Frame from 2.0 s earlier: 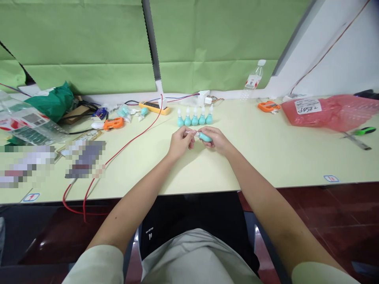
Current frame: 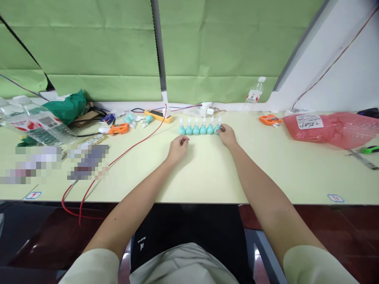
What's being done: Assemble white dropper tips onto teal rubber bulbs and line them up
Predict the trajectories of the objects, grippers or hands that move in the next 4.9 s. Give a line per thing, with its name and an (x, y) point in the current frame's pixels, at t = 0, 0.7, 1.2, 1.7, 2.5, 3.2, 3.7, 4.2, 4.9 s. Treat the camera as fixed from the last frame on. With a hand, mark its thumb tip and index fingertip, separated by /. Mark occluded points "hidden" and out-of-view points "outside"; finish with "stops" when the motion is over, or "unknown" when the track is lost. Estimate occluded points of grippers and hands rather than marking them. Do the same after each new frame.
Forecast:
translucent dropper cap: (181, 121) (181, 121) (181, 121) (181, 121) (181, 121) (181, 121) (181, 121) (180, 121) (188, 133)
left hand: (187, 142)/(189, 141) (177, 142)/(181, 140) (177, 139)/(173, 134) (177, 138)/(173, 134) (177, 138)/(174, 134) (177, 138)/(175, 135) (182, 139)/(184, 130) (186, 141)/(184, 126) (180, 133)/(178, 129)
right hand: (217, 131)/(217, 129) (221, 132)/(222, 126) (226, 137)/(226, 134) unknown

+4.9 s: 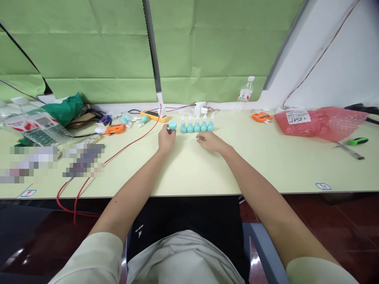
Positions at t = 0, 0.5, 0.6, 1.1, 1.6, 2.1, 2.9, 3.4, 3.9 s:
teal rubber bulb: (172, 125) (194, 131) (196, 131) (198, 134) (199, 132) (199, 133) (199, 130) (199, 129) (203, 136)
translucent dropper cap: (181, 130) (187, 140) (188, 140) (190, 140) (192, 140) (192, 141) (193, 140) (192, 140) (195, 142)
left hand: (174, 131)/(172, 128) (192, 138)/(191, 132) (193, 140)/(192, 133) (197, 142)/(195, 141) (198, 142)/(193, 146) (198, 141)/(195, 145) (197, 137)/(197, 144) (196, 135)/(197, 142) (195, 144)/(194, 144)
right hand: (198, 140)/(196, 139) (192, 132)/(192, 129) (194, 129)/(194, 131) (197, 124)/(199, 133) (200, 121)/(202, 134) (199, 122)/(200, 134) (199, 122)/(201, 131) (201, 118)/(200, 130) (195, 140)/(199, 140)

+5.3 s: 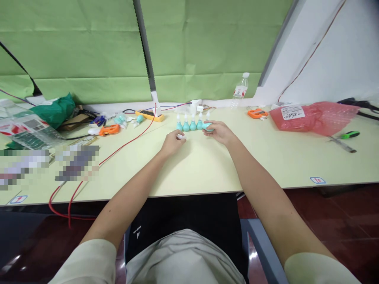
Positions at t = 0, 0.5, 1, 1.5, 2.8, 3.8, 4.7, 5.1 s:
teal rubber bulb: (206, 126) (213, 133) (219, 132) (220, 132) stops
white dropper tip: (183, 137) (185, 142) (187, 142) (188, 143) (192, 140) (197, 136) (190, 133) (189, 133)
translucent dropper cap: (180, 136) (184, 142) (186, 142) (187, 143) (191, 143) stops
left hand: (186, 140)/(185, 138) (189, 146)/(188, 147) (187, 147)/(189, 147) (189, 148)/(186, 148) (193, 148)/(191, 150) (189, 149)/(191, 144) (188, 135)/(189, 135) (189, 135)/(188, 136)
right hand: (206, 129)/(205, 123) (214, 140)/(213, 135) (219, 138)/(218, 131) (216, 139)/(218, 132) (188, 136)/(193, 139) (193, 133)/(197, 135) (188, 132)/(190, 135) (188, 132)/(190, 136)

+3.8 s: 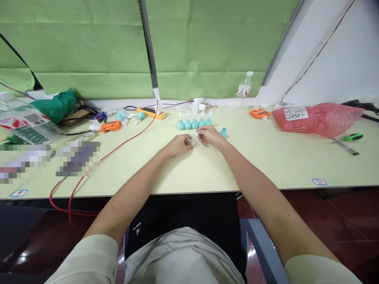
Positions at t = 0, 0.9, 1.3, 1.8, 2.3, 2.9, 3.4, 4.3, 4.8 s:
white dropper tip: (198, 135) (192, 131) (191, 131) (191, 131) (190, 131) (190, 130) (192, 130) (211, 117) (209, 120)
left hand: (190, 147)/(192, 142) (190, 133)/(191, 133) (191, 133)/(190, 134) (190, 132)/(192, 133) (188, 131)/(188, 134) (188, 131)/(187, 133) (187, 130)/(188, 130) (195, 136)/(199, 138) (198, 138)/(199, 138)
right hand: (195, 132)/(198, 133) (190, 130)/(192, 133) (191, 130)/(192, 134) (189, 128)/(192, 133) (188, 127)/(191, 132) (188, 126)/(191, 131) (189, 125)/(192, 129) (213, 118)/(211, 119) (210, 120)/(208, 122)

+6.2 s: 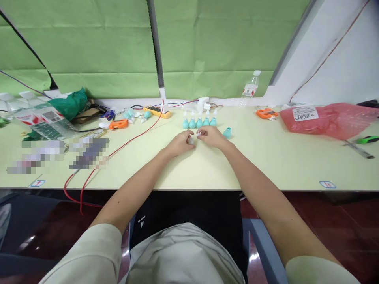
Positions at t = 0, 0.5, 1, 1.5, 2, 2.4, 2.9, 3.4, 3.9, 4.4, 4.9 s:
white dropper tip: (198, 133) (198, 144) stops
translucent dropper cap: (191, 140) (189, 137) (194, 134) stops
left hand: (194, 146)/(195, 136) (190, 140)/(191, 138) (195, 133)/(193, 131) (193, 132)/(191, 131) (194, 132)/(192, 134) (192, 133)/(193, 132) (192, 135)/(194, 135) (192, 137)/(192, 139) (190, 135)/(191, 133) stops
right hand: (198, 137)/(197, 136) (200, 149)/(198, 146) (195, 136)/(195, 134) (194, 133)/(196, 135) (195, 135)/(198, 138) (195, 134)/(199, 139) (195, 136)/(200, 140) (195, 138)/(199, 142) (195, 136)/(200, 139) stops

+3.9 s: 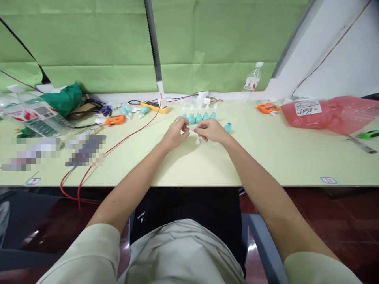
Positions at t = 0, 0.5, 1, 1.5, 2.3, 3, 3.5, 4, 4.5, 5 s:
translucent dropper cap: (195, 129) (194, 130) (195, 128) (195, 130) (195, 132) (196, 132) (200, 128) (207, 116) stops
left hand: (188, 130)/(189, 128) (190, 131)/(192, 131) (190, 130)/(193, 130) (190, 133)/(191, 131) (192, 135)/(192, 132) (191, 136)/(190, 130) (192, 129)/(184, 122) (190, 132)/(190, 126) (199, 132)/(205, 130) (200, 134)/(201, 133)
right hand: (194, 131)/(199, 135) (196, 133)/(198, 135) (195, 132)/(200, 135) (195, 133)/(200, 137) (197, 136)/(200, 137) (199, 135)/(199, 136) (202, 132)/(200, 131) (209, 121)/(209, 122) stops

